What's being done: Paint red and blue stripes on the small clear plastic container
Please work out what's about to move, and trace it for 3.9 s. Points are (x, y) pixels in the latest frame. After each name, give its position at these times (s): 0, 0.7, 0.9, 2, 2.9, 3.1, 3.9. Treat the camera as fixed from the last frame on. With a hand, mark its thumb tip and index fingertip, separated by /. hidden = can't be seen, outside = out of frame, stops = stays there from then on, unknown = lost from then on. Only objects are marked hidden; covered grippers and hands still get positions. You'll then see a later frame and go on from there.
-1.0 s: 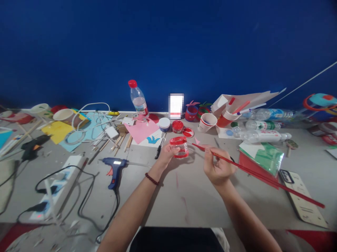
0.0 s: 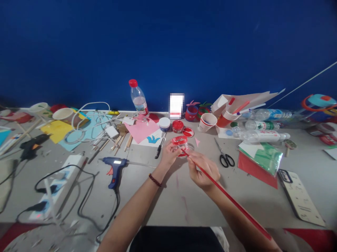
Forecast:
long red paintbrush: (224, 191) (238, 174) (244, 167) (216, 185) (217, 182) (211, 185) (219, 178)
right hand: (190, 160)/(188, 159) (200, 150)/(197, 151) (207, 146)/(203, 146) (187, 158)/(185, 158) (191, 155)/(190, 154) (186, 157)/(184, 157) (190, 154)/(187, 154)

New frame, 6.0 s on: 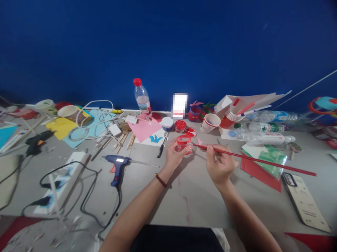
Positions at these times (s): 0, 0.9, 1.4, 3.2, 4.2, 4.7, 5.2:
long red paintbrush: (252, 159) (253, 171) (229, 174) (223, 186) (246, 171) (226, 192) (234, 183)
right hand: (208, 147)/(207, 148) (207, 150)/(205, 151) (197, 152)/(194, 153) (192, 158)/(189, 157) (208, 149)/(205, 149) (194, 159)/(191, 159) (198, 156)/(195, 157)

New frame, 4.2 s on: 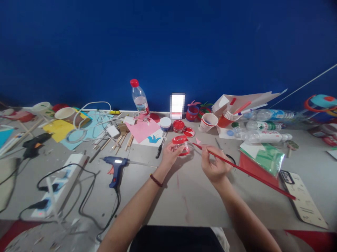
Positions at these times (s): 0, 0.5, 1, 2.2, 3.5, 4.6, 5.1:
long red paintbrush: (242, 169) (223, 191) (230, 182) (224, 191) (223, 173) (209, 162) (202, 161)
left hand: (185, 146)/(184, 143) (184, 148)/(184, 143) (184, 147)/(183, 144) (186, 148)/(185, 143) (178, 144)/(183, 141) (181, 145)/(183, 138) (183, 146)/(185, 139)
right hand: (205, 148)/(202, 149) (191, 159)/(188, 159) (195, 156)/(192, 157) (190, 161)/(187, 160) (205, 147)/(202, 144) (189, 149)/(194, 143) (186, 148)/(193, 144)

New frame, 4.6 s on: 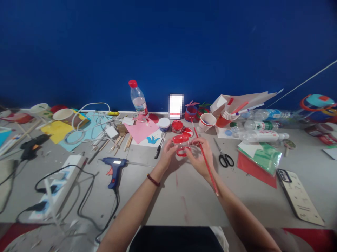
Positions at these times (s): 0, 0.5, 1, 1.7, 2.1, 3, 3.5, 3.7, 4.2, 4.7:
long red paintbrush: (206, 162) (200, 160) (211, 160) (238, 150) (236, 151) (243, 163) (233, 183) (229, 187) (249, 172) (227, 164)
right hand: (187, 148)/(192, 143) (184, 148)/(191, 144) (200, 145)/(197, 141) (213, 143)/(205, 148) (209, 144)/(202, 148) (209, 146)/(201, 148) (200, 154)/(193, 158) (197, 157)/(189, 159) (209, 153)/(200, 156) unknown

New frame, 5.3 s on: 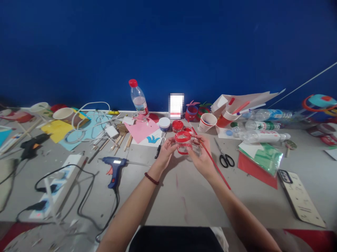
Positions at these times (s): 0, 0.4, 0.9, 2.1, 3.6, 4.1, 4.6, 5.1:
long red paintbrush: (211, 158) (206, 158) (203, 159) (236, 147) (247, 174) (242, 168) (229, 174) (240, 173)
left hand: (179, 145)/(177, 138) (178, 142)/(178, 138) (184, 149)/(181, 138) (181, 145)/(183, 143) (183, 146)/(183, 142) (184, 147)/(183, 143) stops
right hand: (188, 148)/(194, 137) (188, 148)/(194, 136) (186, 149)/(191, 139) (210, 144)/(205, 144) (205, 152)/(199, 152) (202, 154)/(196, 153) (194, 154)/(188, 154) (200, 153)/(194, 151)

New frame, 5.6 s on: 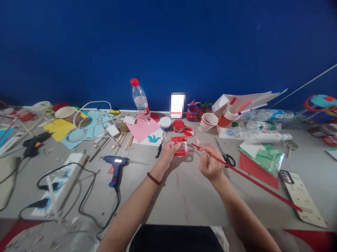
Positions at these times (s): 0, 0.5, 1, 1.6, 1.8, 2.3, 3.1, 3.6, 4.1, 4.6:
long red paintbrush: (244, 176) (252, 181) (243, 183) (248, 183) (249, 178) (253, 168) (250, 160) (247, 168) (243, 171) (246, 167)
right hand: (203, 152)/(198, 151) (207, 154)/(201, 152) (202, 154)/(196, 154) (204, 154)/(198, 153) (205, 153)/(199, 152) (210, 148)/(203, 148) (210, 146)/(204, 145) (207, 149)/(201, 148) (202, 154)/(196, 153) (205, 151)/(199, 149)

